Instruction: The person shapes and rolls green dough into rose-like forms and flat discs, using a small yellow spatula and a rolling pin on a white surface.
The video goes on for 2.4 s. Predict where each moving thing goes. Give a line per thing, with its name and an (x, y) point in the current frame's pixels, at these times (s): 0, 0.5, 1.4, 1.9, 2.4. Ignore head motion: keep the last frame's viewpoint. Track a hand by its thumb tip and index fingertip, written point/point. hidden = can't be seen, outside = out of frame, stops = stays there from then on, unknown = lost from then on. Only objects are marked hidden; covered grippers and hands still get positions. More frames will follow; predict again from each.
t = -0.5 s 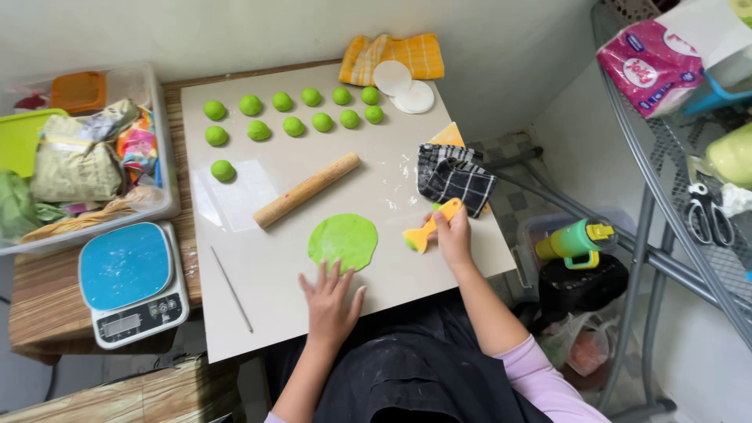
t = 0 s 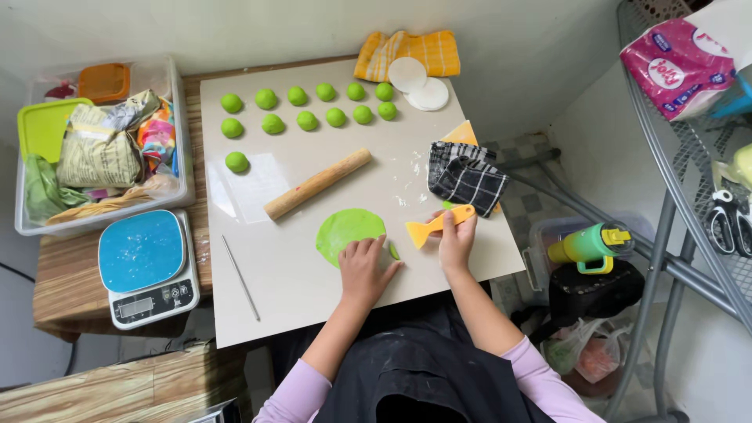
small yellow spatula: (438, 224) (434, 226) (432, 226) (429, 227) (372, 229)
left hand: (398, 265)/(384, 238) (367, 244)/(368, 241) (352, 238)/(351, 235) (347, 236)/(347, 237) (349, 243)/(349, 238)
right hand: (451, 212)/(457, 206) (443, 213)/(450, 205) (440, 213)/(447, 205) (436, 214)/(443, 206) (367, 226)/(372, 216)

